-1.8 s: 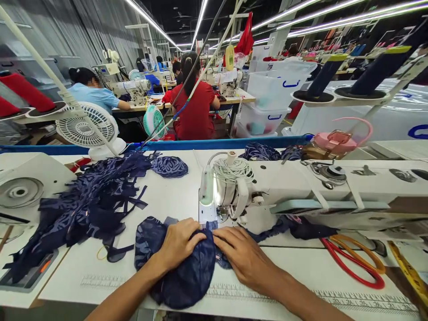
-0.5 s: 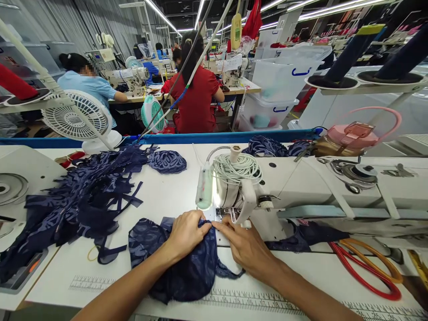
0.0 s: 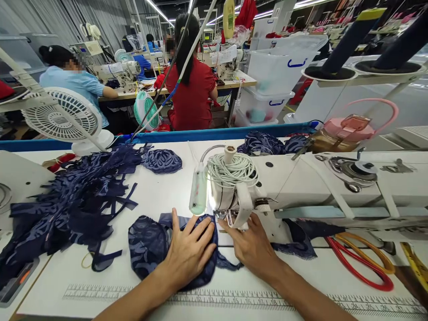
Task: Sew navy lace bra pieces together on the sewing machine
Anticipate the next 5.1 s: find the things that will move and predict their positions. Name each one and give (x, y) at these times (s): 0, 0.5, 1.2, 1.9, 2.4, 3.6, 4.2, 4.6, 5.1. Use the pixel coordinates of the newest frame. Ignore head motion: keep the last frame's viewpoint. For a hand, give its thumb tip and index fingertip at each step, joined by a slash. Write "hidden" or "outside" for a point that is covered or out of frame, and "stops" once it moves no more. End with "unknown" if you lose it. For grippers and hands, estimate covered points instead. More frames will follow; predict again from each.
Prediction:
navy lace bra: (171, 250) (173, 243) (172, 239) (174, 238) (174, 238) (179, 229) (179, 227) (179, 224) (178, 219)
left hand: (212, 243)/(216, 227) (215, 235)/(217, 225) (214, 235)/(218, 222) (221, 256)/(220, 242) (196, 231)/(203, 228) (209, 236)/(219, 232) (210, 231)/(218, 227) (209, 230)/(219, 225) (206, 225)/(216, 220)
right hand: (239, 232)/(217, 220) (241, 228)/(226, 231) (246, 219)/(235, 221) (237, 222)/(233, 226) (223, 260)/(221, 255) (229, 254)/(221, 244) (228, 254)/(222, 241) (229, 252)/(221, 239) (229, 253)/(222, 235)

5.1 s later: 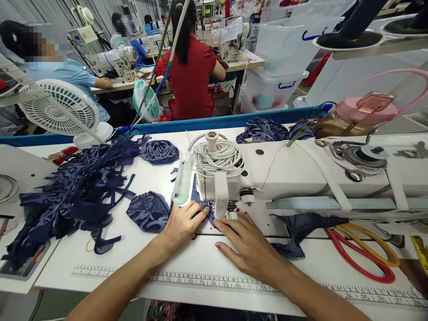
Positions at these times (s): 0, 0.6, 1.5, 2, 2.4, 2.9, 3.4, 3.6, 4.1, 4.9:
navy lace bra: (171, 209) (172, 211) (174, 209) (191, 208) (187, 209) (192, 209) (185, 209) (187, 210) (196, 206) (196, 208)
left hand: (200, 215)/(210, 210) (196, 219)/(208, 216) (200, 215)/(209, 209) (195, 224)/(201, 221) (199, 221)/(206, 222) (197, 222)/(209, 219) (199, 219)/(211, 215) (200, 212)/(208, 210) (201, 219)/(209, 216) (197, 212)/(207, 212)
right hand: (220, 241)/(214, 224) (220, 243)/(212, 233) (220, 243)/(212, 223) unknown

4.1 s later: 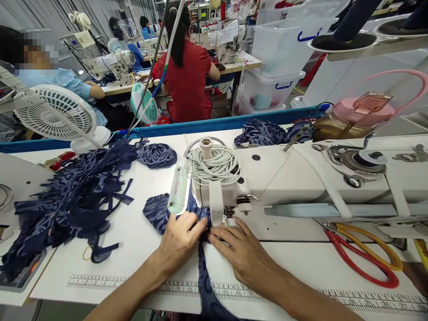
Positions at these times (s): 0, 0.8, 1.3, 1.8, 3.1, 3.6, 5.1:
navy lace bra: (194, 210) (194, 212) (192, 208) (191, 206) (173, 204) (185, 210) (163, 216)
left hand: (199, 224)/(208, 222) (196, 217)/(205, 217) (199, 223)/(208, 219) (201, 226)/(211, 214) (201, 217)/(198, 216) (189, 231)/(195, 224) (197, 214)/(195, 209)
right hand: (233, 248)/(209, 237) (232, 242)/(207, 226) (227, 248)/(207, 237) (229, 241)/(212, 235) (225, 226)/(215, 226) (226, 227)/(213, 224) (210, 213)/(206, 216)

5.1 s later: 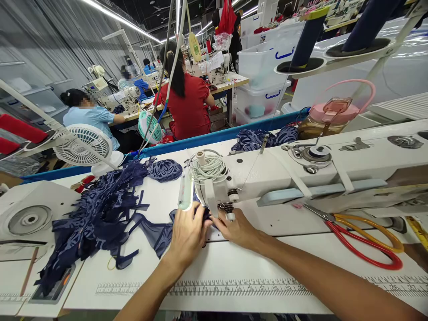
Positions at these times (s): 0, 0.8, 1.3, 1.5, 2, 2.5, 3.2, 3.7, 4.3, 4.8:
navy lace bra: (175, 221) (182, 217) (181, 219) (180, 217) (181, 213) (182, 213) (187, 202) stops
left hand: (204, 216)/(202, 212) (208, 222)/(212, 221) (205, 227)/(215, 223) (203, 225)/(214, 221) (206, 220)/(211, 222) (207, 216)/(211, 217) (210, 219)/(212, 219) stops
right hand: (216, 215)/(213, 219) (223, 233)/(215, 223) (226, 236)/(217, 226) (227, 233)/(216, 224) (224, 229)/(214, 222) (226, 229)/(214, 222) (226, 230)/(213, 228) (227, 231)/(213, 230) (231, 227)/(216, 228) (227, 227)/(216, 225)

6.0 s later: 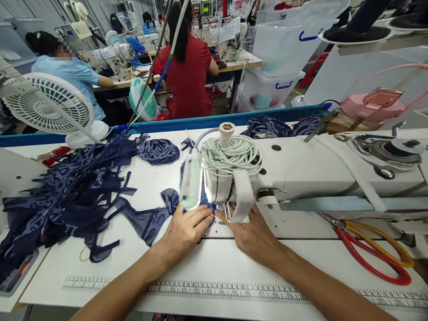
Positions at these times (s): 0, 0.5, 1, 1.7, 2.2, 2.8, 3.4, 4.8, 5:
navy lace bra: (181, 202) (177, 196) (176, 194) (175, 194) (165, 223) (156, 244) (156, 254) (165, 269) (165, 271)
left hand: (198, 219)/(216, 219) (199, 214)/(214, 213) (195, 213)/(211, 212) (194, 209)/(202, 206) (162, 228)/(166, 233) (153, 254)/(163, 239) (144, 252)/(152, 239) (157, 252)/(159, 235) (158, 249)/(167, 246)
right hand: (237, 219)/(215, 211) (238, 220)/(220, 217) (245, 211)/(238, 220) (234, 213)/(235, 223) (199, 237)/(186, 227) (175, 244)/(170, 231) (171, 258)/(174, 227) (182, 249)/(182, 257) (182, 253)/(182, 262)

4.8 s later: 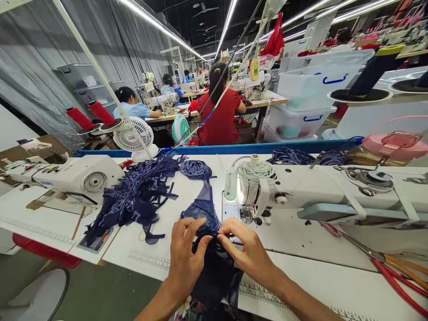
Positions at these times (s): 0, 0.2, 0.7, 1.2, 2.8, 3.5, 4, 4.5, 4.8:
navy lace bra: (211, 245) (210, 247) (213, 250) (211, 253) (215, 251) (178, 189) (219, 204) (216, 204) (212, 193)
left hand: (204, 234)/(205, 223) (205, 232)/(211, 231) (206, 233)/(211, 238) (208, 232)/(209, 236) (206, 243)/(207, 247) (189, 221)/(197, 221) (225, 239)/(231, 247) (226, 239)/(237, 239) (223, 230)/(230, 235)
right hand: (223, 234)/(222, 239) (223, 237)/(223, 243) (221, 235)/(219, 237) (222, 238)/(215, 237) (228, 245)/(223, 250) (198, 210)/(198, 215) (251, 230)/(240, 236) (249, 233)/(229, 218) (208, 207)/(208, 192)

